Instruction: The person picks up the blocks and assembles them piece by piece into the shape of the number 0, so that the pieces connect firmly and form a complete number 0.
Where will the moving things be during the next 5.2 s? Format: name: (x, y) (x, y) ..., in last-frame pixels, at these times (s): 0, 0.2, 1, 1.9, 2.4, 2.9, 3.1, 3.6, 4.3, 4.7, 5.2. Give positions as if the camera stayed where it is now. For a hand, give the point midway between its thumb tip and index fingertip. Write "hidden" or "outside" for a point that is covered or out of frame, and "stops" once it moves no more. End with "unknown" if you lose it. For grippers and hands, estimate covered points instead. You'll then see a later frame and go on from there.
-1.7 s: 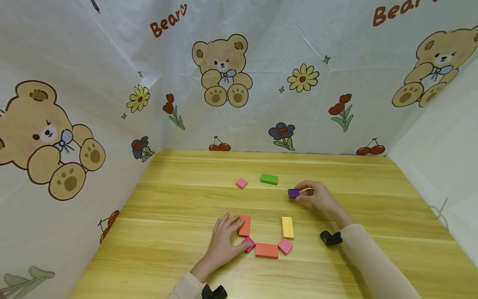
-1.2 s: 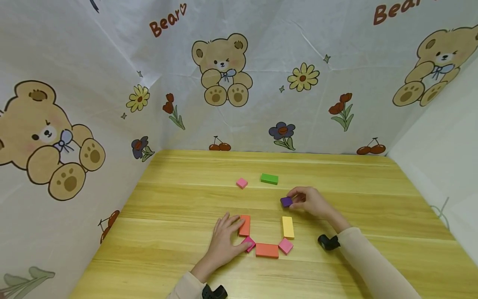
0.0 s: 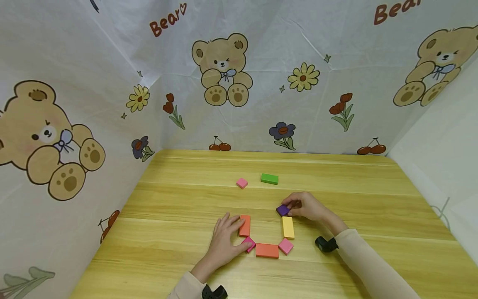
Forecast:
right hand: (289, 211) (288, 210) (291, 204) (285, 228) stops

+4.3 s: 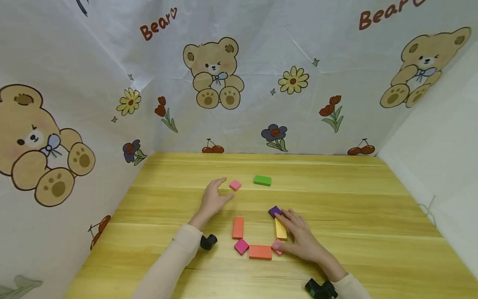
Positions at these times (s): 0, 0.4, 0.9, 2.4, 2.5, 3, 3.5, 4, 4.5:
light pink square block: (235, 184) (235, 184) (235, 185) (237, 199) (238, 201) (241, 207) stops
left hand: (233, 186) (236, 181) (239, 184) (239, 199) (240, 202) (243, 208) stops

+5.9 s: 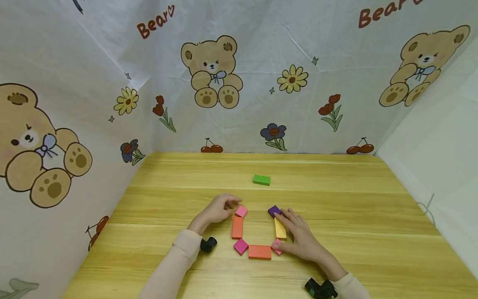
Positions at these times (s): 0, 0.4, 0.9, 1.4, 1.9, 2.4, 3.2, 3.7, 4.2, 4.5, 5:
left hand: (241, 207) (238, 200) (244, 221) (246, 229) (246, 230) unknown
right hand: (277, 230) (277, 231) (277, 230) (277, 230) (277, 230) (277, 230) (277, 229) (284, 213) (280, 175) (273, 178) (268, 180)

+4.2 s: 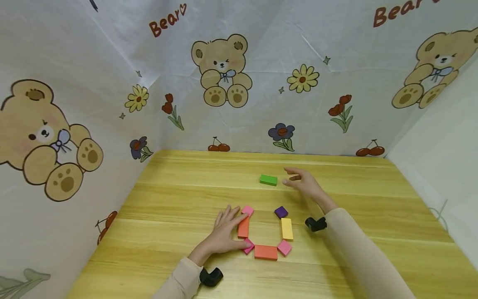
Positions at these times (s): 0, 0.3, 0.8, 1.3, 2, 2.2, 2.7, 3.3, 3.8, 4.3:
green rectangular block: (268, 180) (268, 180) (269, 180) (271, 181) (273, 188) (272, 191) (267, 201) (264, 205) stops
right hand: (287, 175) (280, 178) (276, 181) (279, 181) (281, 189) (279, 193) (275, 201) (272, 205) stops

